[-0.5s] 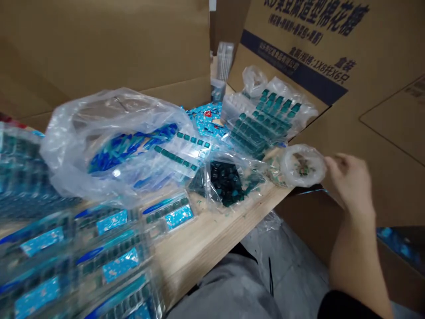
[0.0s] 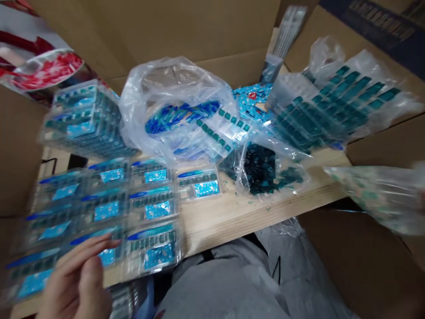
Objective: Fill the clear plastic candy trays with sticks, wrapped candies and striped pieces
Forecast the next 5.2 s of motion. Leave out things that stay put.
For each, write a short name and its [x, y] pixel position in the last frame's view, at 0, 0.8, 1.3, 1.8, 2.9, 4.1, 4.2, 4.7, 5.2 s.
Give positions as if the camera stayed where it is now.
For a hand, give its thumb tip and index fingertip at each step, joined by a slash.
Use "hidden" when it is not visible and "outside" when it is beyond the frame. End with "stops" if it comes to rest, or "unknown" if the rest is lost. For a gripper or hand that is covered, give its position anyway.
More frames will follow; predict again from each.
small clear bag of striped pieces: [307, 195] [228, 222] [238, 231] [229, 229] [231, 223] stops

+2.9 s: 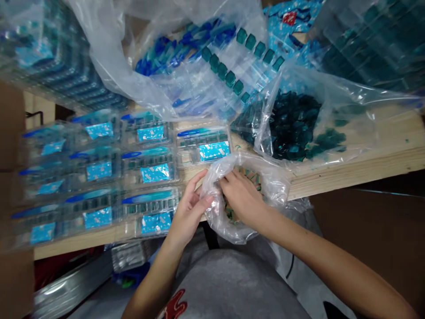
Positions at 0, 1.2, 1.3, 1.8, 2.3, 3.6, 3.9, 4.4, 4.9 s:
small stack of striped candy pieces: hidden [242, 196] [243, 197] [243, 203] [241, 206] [243, 213] [242, 209] [238, 208] [190, 208]
left hand: [215, 193]/[207, 172] [230, 206]/[234, 199] [234, 207]/[238, 204] [235, 207]/[244, 203] [231, 211]/[237, 210] [231, 211]/[241, 205] [230, 209]/[240, 203] [226, 204]/[237, 198] [189, 211]/[186, 204]
right hand: [227, 191]/[217, 184] [243, 202]/[239, 210] [244, 203]/[237, 212] [248, 211]/[231, 206] [251, 210]/[234, 206] [255, 208]/[245, 210] [246, 218]/[239, 208] [248, 211]/[243, 209] [230, 190]/[223, 188]

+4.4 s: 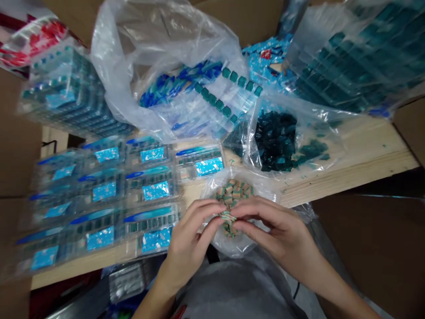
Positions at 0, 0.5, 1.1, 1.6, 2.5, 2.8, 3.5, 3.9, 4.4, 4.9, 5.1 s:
small stack of striped candy pieces: [228, 216] [188, 218] [221, 222] [234, 235] [225, 269] [217, 253] [182, 174] [184, 172] [183, 173] stops
left hand: [219, 214]/[227, 207] [185, 222]/[183, 216] [218, 229]/[215, 216] [228, 237]/[230, 226] [217, 271]/[211, 278] [214, 263]/[210, 258] [158, 238]/[162, 228] [152, 231]/[156, 223] [155, 235]/[157, 223] [180, 225]/[186, 212] [182, 223]/[188, 211]
right hand: [236, 218]/[231, 216] [227, 201]/[220, 199] [239, 220]/[231, 219] [248, 247]/[234, 254] [228, 275]/[212, 297] [224, 258]/[208, 264] [182, 172]/[178, 174] [184, 168]/[186, 173] [185, 169]/[181, 174] [237, 203]/[231, 204] [238, 196]/[229, 193]

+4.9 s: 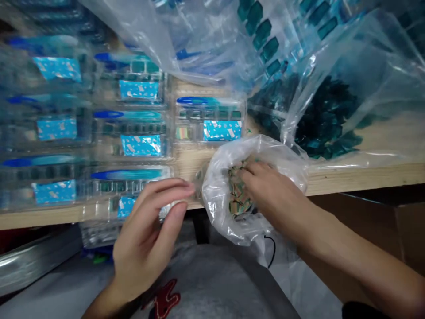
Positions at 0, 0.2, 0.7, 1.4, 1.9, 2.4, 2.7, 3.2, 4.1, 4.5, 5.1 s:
small stack of striped candy pieces: hidden hidden hidden [272, 200] [277, 201] [286, 203] [291, 200] [282, 202] [259, 205] [272, 212] [302, 228]
left hand: [182, 204]/[197, 192] [185, 202]/[200, 190] [183, 203]/[197, 195] [249, 191]/[255, 193] [246, 194]/[257, 186] [251, 197]/[264, 184] [250, 198]/[267, 189] [252, 194]/[263, 186] [228, 200]/[241, 196] [239, 204]/[252, 188] [258, 210]/[277, 204]
right hand: [250, 185]/[241, 185] [251, 177]/[238, 170] [254, 185]/[244, 190] [264, 197]/[265, 200] [270, 196]/[268, 194] [279, 195]/[280, 189] [283, 196]/[300, 200] [278, 198]/[292, 207] [263, 196]/[249, 192] [262, 204]/[266, 199] [283, 205]/[289, 210]

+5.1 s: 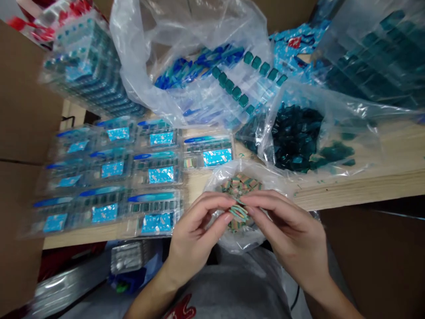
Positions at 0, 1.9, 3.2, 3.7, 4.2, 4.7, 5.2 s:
small stack of striped candy pieces: [238, 213] [105, 230] hidden [126, 227] stops
left hand: [231, 213]/[237, 204] [100, 231]/[103, 230] [118, 214]/[119, 214] [162, 225]/[168, 222] [199, 201]/[199, 170] [206, 211]/[213, 178] [212, 204]/[212, 176]

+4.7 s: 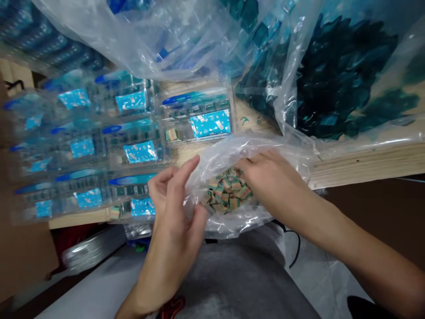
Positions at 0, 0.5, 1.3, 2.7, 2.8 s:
small clear bag of striped pieces: [239, 186] [242, 176] [238, 181] stops
small stack of striped candy pieces: hidden hidden [230, 183] [248, 189] [248, 188]
left hand: [198, 196]/[201, 153] [205, 187]/[201, 150] [208, 186]/[208, 151] [231, 187]/[238, 182] [231, 187]/[239, 183]
right hand: [241, 167]/[235, 167] [209, 179]/[206, 172] [244, 185]/[230, 185] [249, 200]/[254, 185] [249, 199]/[252, 183]

